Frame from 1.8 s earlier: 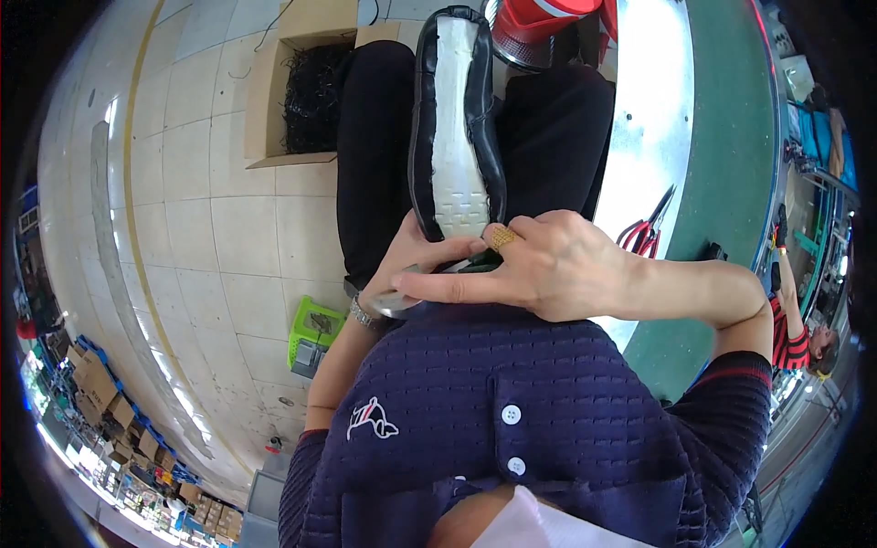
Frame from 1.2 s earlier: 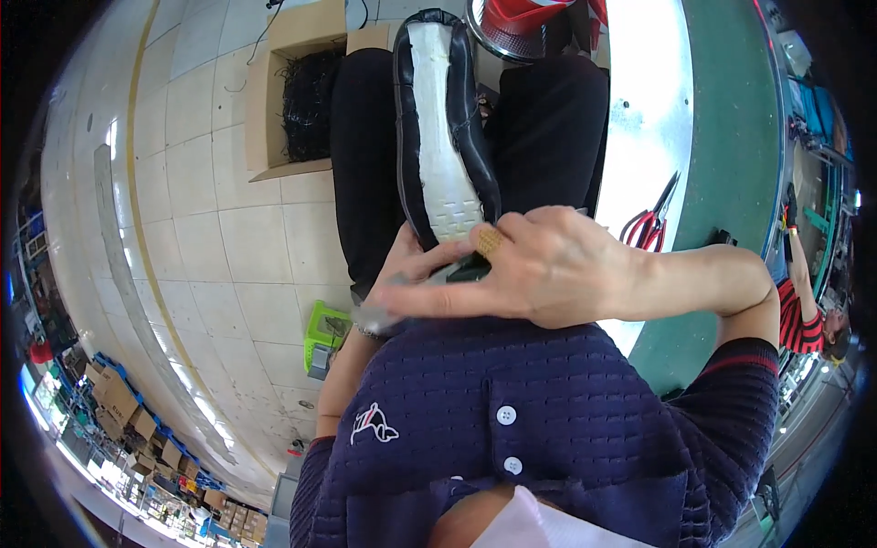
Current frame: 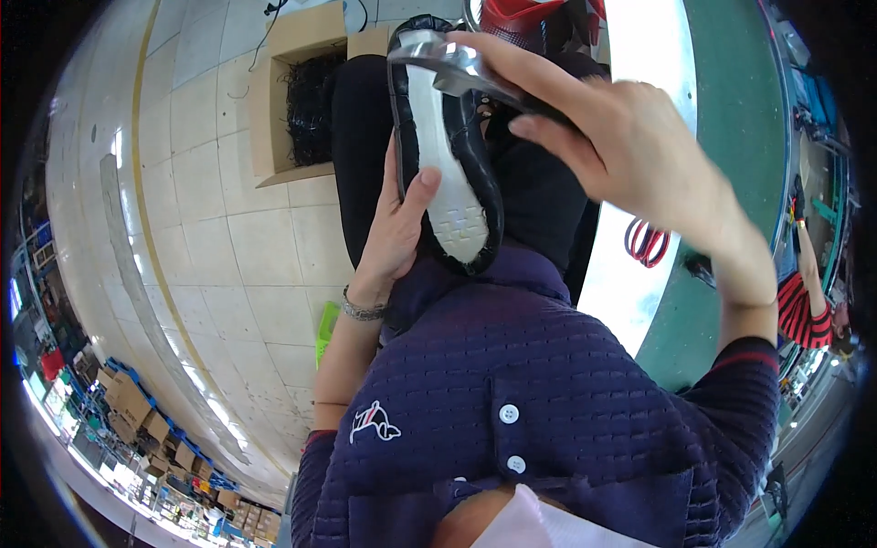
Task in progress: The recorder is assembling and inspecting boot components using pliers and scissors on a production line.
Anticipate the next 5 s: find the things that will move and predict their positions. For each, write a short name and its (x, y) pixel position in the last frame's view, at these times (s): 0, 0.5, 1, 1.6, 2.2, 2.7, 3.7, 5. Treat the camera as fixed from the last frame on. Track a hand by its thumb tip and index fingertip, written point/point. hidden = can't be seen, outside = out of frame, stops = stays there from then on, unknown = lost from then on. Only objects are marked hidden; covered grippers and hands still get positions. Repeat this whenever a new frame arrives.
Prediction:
black ankle boot with white insole: (444, 151) (455, 149) (458, 146) (467, 153) (461, 148) (470, 134) (507, 164) (602, 156)
green-handled lasting pliers: (496, 82) (488, 136) (568, 206) (578, 247) (497, 155) (518, 57) (580, 241) (657, 191)
left hand: (433, 166)/(411, 128) (458, 167)/(421, 124) (430, 155)/(432, 136) (438, 173)/(477, 163) (464, 187)/(481, 195) (465, 160)/(444, 125) (464, 213)/(449, 95) (469, 31)/(573, 108)
right hand: (524, 120)/(463, 60) (517, 158)/(472, 94) (552, 241)/(549, 160) (559, 261)/(568, 198) (524, 176)/(480, 114) (510, 104)/(479, 33) (560, 229)/(555, 254) (594, 216)/(619, 143)

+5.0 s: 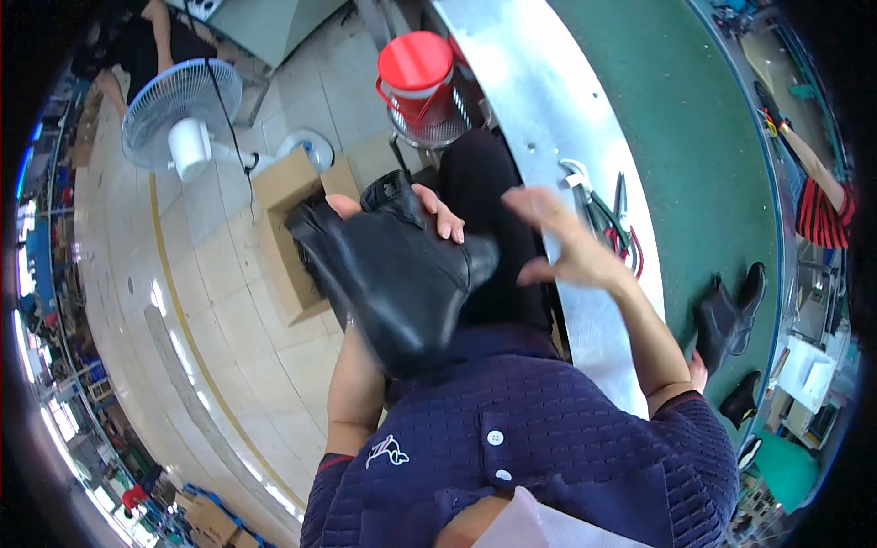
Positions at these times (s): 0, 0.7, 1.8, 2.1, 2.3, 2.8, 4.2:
black ankle boot with white insole: (391, 281) (667, 133) hidden hidden hidden (692, 193) (692, 193)
left hand: (337, 203)/(437, 213) (370, 234)/(392, 226) (429, 210)/(443, 212) (460, 222)/(441, 219) (456, 233)/(442, 224) (383, 246)/(348, 232) (421, 254)/(413, 234)
right hand: (537, 273)/(522, 201) (671, 156)/(687, 145) (430, 198)/(420, 223) (443, 186)/(412, 214) (447, 189)/(406, 212) unknown

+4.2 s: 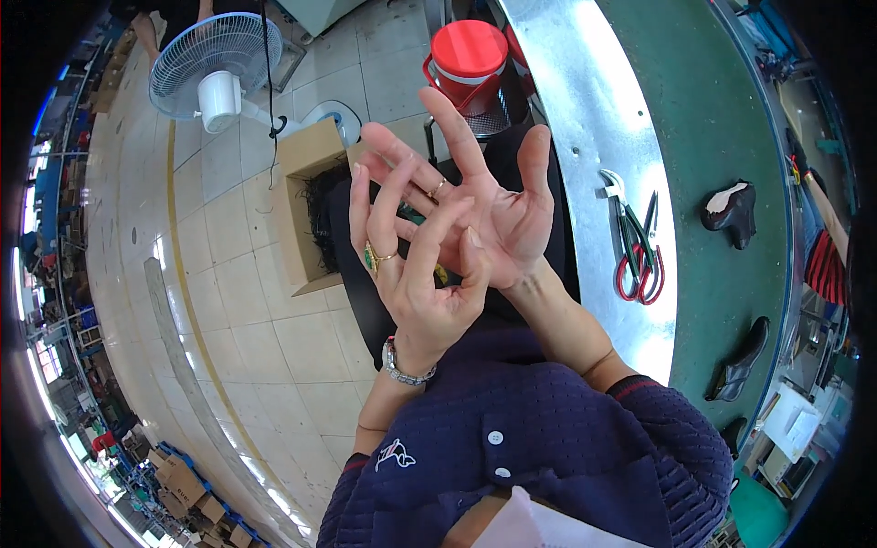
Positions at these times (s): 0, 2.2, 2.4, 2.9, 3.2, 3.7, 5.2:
left hand: (466, 234)/(462, 210) (465, 242)/(481, 218) (470, 238)/(480, 218) (495, 236)/(511, 218) (499, 236)/(512, 216) (504, 239)/(514, 219) (489, 227)/(493, 206)

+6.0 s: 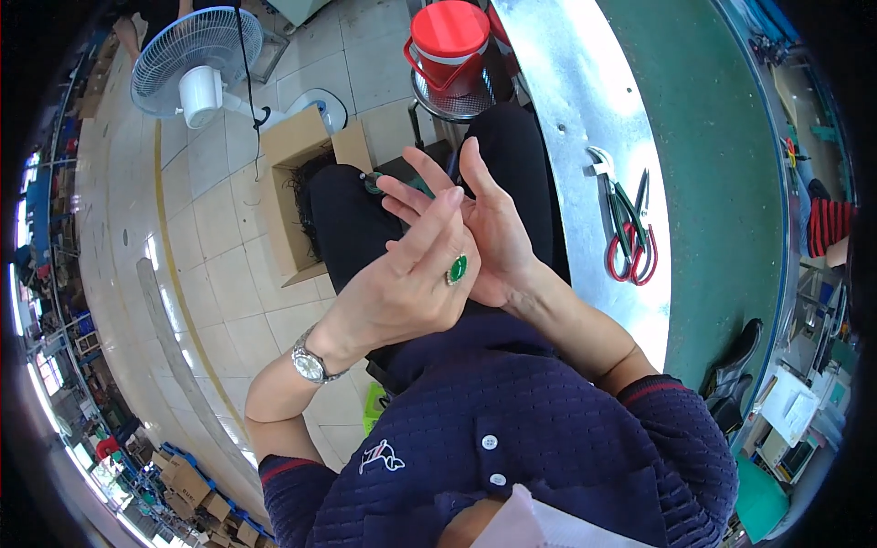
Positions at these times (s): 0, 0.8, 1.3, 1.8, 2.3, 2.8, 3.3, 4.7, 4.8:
left hand: (444, 251)/(447, 231) (425, 234)/(430, 217) (444, 265)/(449, 235) (442, 260)/(447, 231) (432, 249)/(445, 225) (514, 303)/(504, 258) (526, 314)/(533, 271) (447, 242)/(449, 213) (444, 243)/(444, 220)
right hand: (482, 140)/(403, 156) (486, 150)/(392, 165) (482, 152)/(392, 162) (480, 161)/(397, 175) (485, 159)/(391, 175) (530, 139)/(414, 120) (537, 140)/(432, 112) (451, 203)/(516, 333) (448, 205)/(518, 333)

